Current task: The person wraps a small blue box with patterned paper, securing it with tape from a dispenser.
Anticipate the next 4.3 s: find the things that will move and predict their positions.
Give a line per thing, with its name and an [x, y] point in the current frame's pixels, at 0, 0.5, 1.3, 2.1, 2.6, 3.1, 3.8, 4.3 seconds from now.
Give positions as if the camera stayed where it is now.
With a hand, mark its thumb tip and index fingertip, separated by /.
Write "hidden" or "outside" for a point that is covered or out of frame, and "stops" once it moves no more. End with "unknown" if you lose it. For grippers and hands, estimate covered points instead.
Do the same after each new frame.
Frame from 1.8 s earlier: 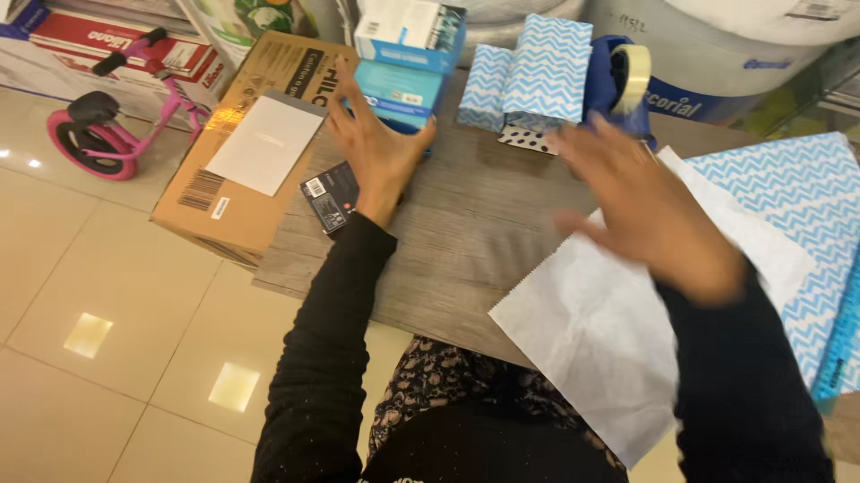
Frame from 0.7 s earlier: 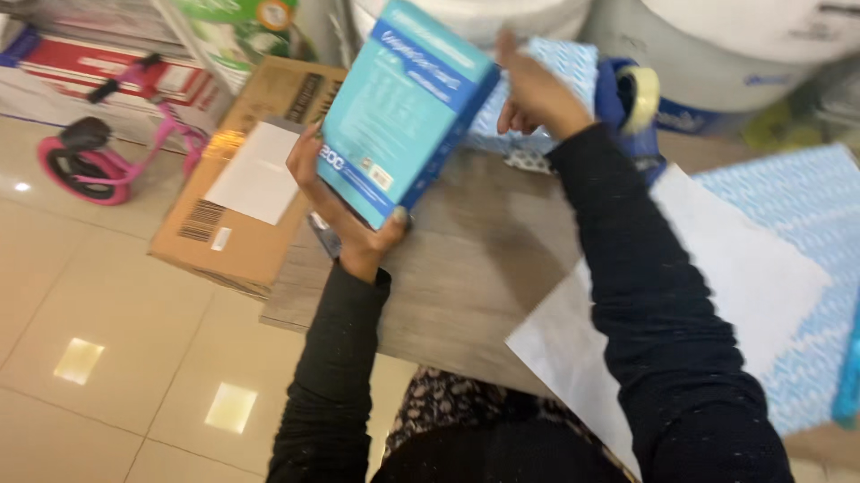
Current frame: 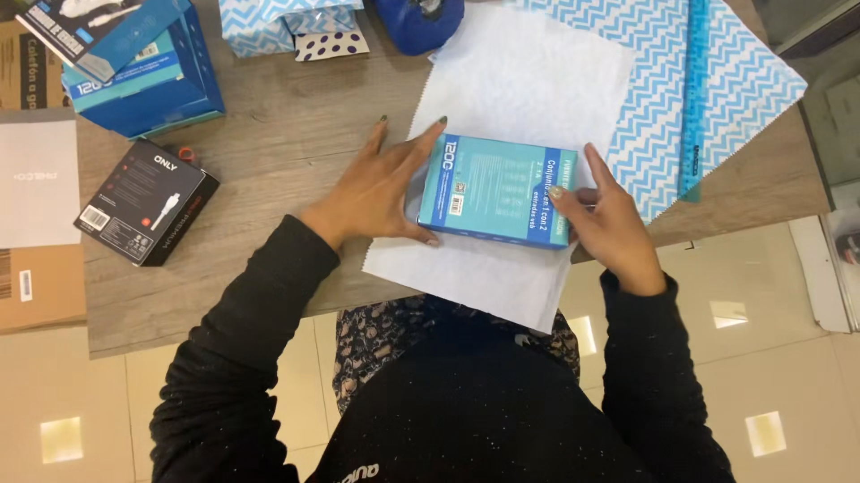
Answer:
light blue charger box: [497, 190] [486, 229] [430, 215] [440, 211] [440, 212] [446, 214] [449, 164] [444, 146]
blue chevron wrapping sheet with white back: [508, 148] [460, 173] [414, 165] [424, 161] [420, 165] [428, 164] [430, 122] [426, 102]
stack of blue chevron paper: [679, 87] [679, 87] [662, 50] [677, 56] stops
blue plastic ruler: [695, 94] [695, 94] [727, 30] outside stops
dark blue tape dispenser: [419, 19] [419, 19] [419, 19] [419, 19] outside outside stops
left hand: [437, 247]/[442, 125] [440, 301]/[421, 200] [400, 279]/[359, 190] [413, 277]/[372, 183] [411, 277]/[371, 186] [416, 278]/[379, 186] [423, 230]/[379, 139] [413, 229]/[360, 112]
right hand: [555, 192]/[587, 149] [596, 156]/[607, 130] [643, 152]/[628, 87] [603, 67]/[601, 28] [421, 17]/outside outside [492, 3]/outside [506, 189]/[460, 115]

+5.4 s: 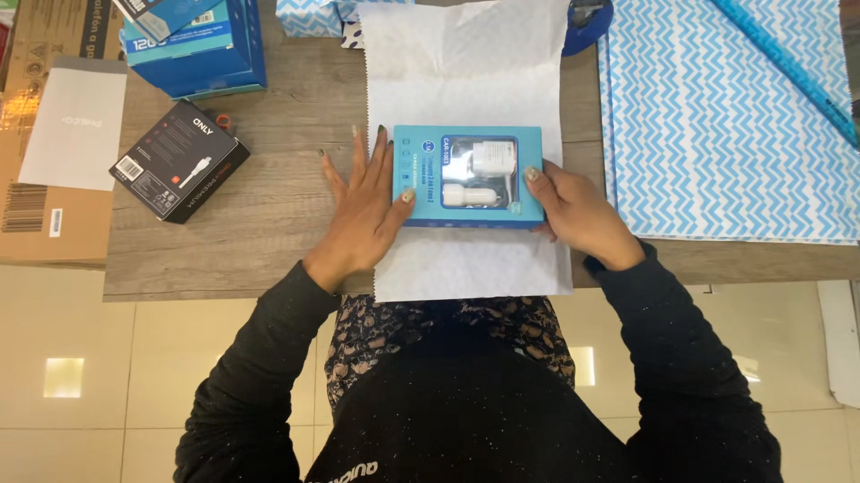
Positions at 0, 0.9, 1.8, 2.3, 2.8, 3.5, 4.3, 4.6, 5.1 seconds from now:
light blue charger box: [469, 176] [453, 180] stops
blue chevron wrapping sheet with white back: [468, 134] [468, 134] [468, 134] [468, 134] [463, 155] [467, 138] [471, 137] stops
left hand: [416, 192]/[395, 145] [351, 167]/[362, 134] [423, 262]/[388, 174] [390, 282]/[400, 265] [387, 278]/[382, 281] [380, 194]/[370, 206] [385, 195]/[380, 183] [441, 211]/[423, 142] [442, 216]/[425, 155]
right hand: [528, 174]/[525, 170] [532, 215]/[540, 174] [509, 241]/[504, 134] [546, 298]/[544, 261] [563, 262]/[562, 273] [565, 182]/[566, 179] [539, 195]/[553, 166] [542, 199]/[548, 167] [502, 57]/[516, 16]

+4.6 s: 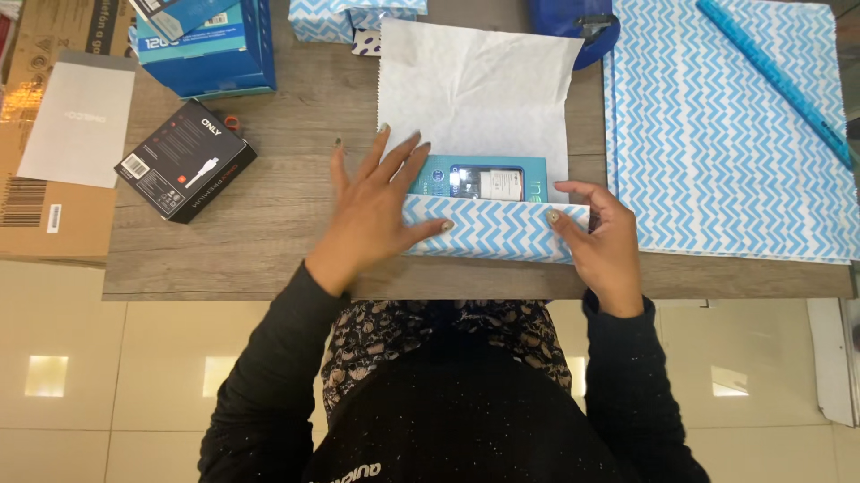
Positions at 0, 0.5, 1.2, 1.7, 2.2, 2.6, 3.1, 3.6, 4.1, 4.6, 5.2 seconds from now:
blue chevron wrapping sheet with white back: [478, 150] [481, 153] [474, 198] [476, 204] [474, 213] [479, 216] [466, 220] [487, 214] [483, 220] [481, 224] [485, 210]
left hand: [446, 223]/[430, 154] [447, 228]/[432, 167] [460, 219]/[387, 145] [447, 226]/[463, 226] [439, 251]/[445, 254] [430, 259]/[434, 266] [420, 262]/[427, 266] [430, 186]/[432, 186] [421, 183]/[427, 183] [419, 272]/[418, 223] [418, 251]/[412, 227]
right hand: [547, 215]/[554, 184] [510, 72]/[525, 32] [537, 151]/[534, 158] [504, 258]/[513, 265] [517, 253]/[518, 259] [532, 249]/[527, 258] [527, 264]/[523, 269] [549, 205]/[549, 207] [552, 230]/[545, 197] [534, 226]/[554, 201] [507, 214]/[532, 185]

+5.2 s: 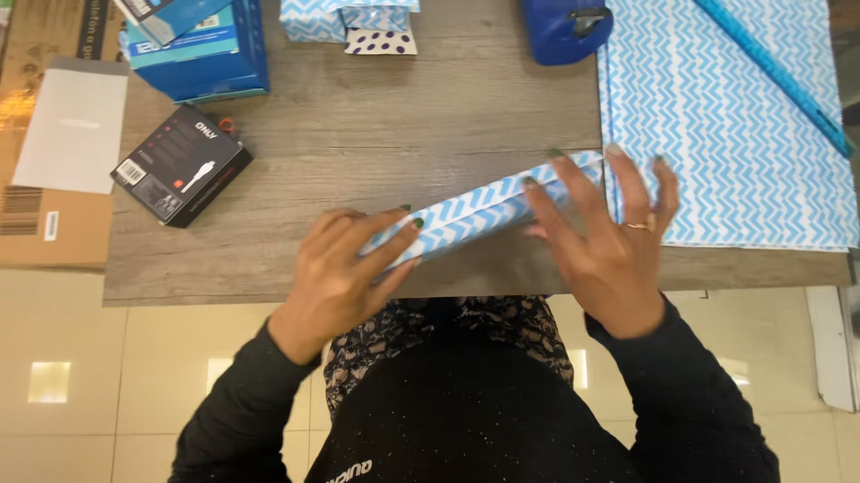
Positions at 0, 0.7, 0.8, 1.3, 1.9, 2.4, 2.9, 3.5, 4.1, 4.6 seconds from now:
blue chevron wrapping sheet with white back: [484, 211] [474, 215] [476, 214] [468, 187] [476, 162] [506, 143] [508, 144] [508, 137] [516, 136] [515, 134]
dark blue tape dispenser: [566, 27] [566, 27] [566, 27] [566, 27] [572, 14] [551, 79] stops
left hand: [417, 254]/[410, 231] [482, 268]/[482, 174] [485, 267]/[487, 173] [481, 242]/[467, 136] [487, 202]/[475, 105] [519, 188]/[507, 92] [519, 185]/[511, 88] stops
right hand: [506, 215]/[531, 185] [508, 169]/[487, 158] [506, 178]/[492, 159] [483, 185]/[485, 134] [571, 83]/[588, 67] [548, 169]/[552, 132] [569, 104]/[554, 122] [565, 173]/[558, 186] [562, 151]/[544, 187] [564, 153]/[545, 188]

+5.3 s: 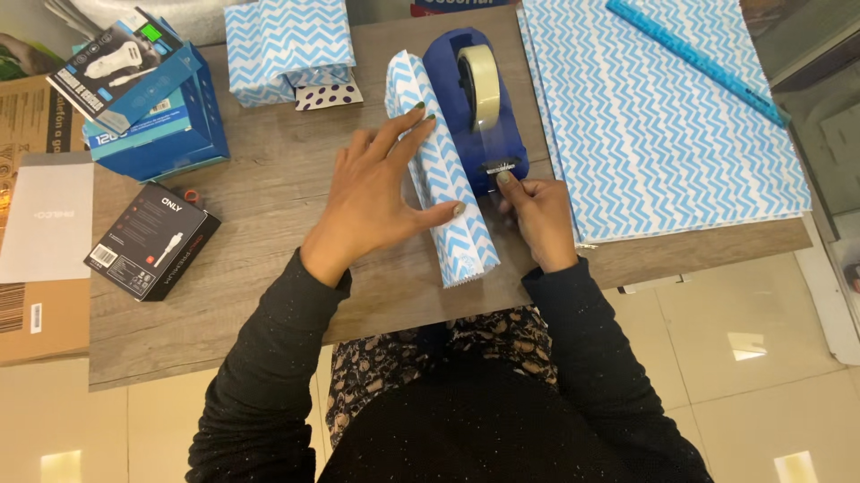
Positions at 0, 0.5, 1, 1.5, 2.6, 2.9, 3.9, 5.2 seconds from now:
blue chevron wrapping sheet with white back: [442, 170] [440, 170] [431, 173] stops
piece of clear tape: hidden [492, 208] [455, 147] [458, 144] [450, 156] [448, 98] [415, 104] [413, 106]
left hand: [458, 211]/[429, 128] [455, 214]/[428, 129] [453, 213]/[449, 138] [449, 215]/[453, 137] [445, 212]/[456, 149] [446, 214]/[450, 151] [449, 215]/[421, 134] [448, 215]/[425, 127]
right hand: [500, 167]/[501, 211] [498, 179]/[502, 217] [447, 129]/[464, 184] [506, 92]/[452, 148] [449, 151]/[445, 157] [446, 62]/[463, 76] [413, 93]/[418, 96] [412, 98]/[404, 62]

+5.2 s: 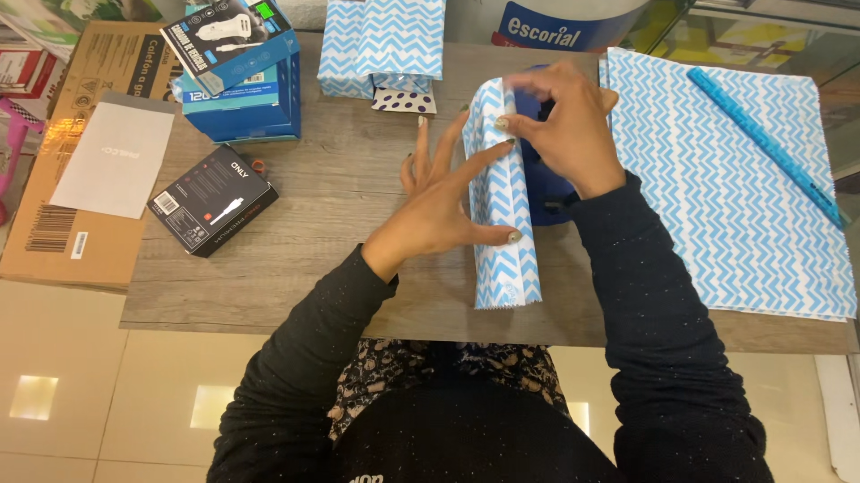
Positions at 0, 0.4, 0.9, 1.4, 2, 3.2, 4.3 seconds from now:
piece of clear tape: hidden hidden hidden hidden hidden [555, 216] [544, 282]
left hand: [512, 240]/[510, 151] [514, 240]/[510, 150] [513, 234]/[516, 126] [535, 242]/[552, 197] [539, 244]/[528, 212] [541, 244]/[527, 212] [543, 284]/[543, 276]
right hand: [501, 121]/[502, 86] [492, 128]/[513, 76] [634, 116]/[610, 145] [574, 181]/[555, 188] [568, 225]/[566, 240] [560, 210]/[572, 253] [626, 275]/[564, 277]

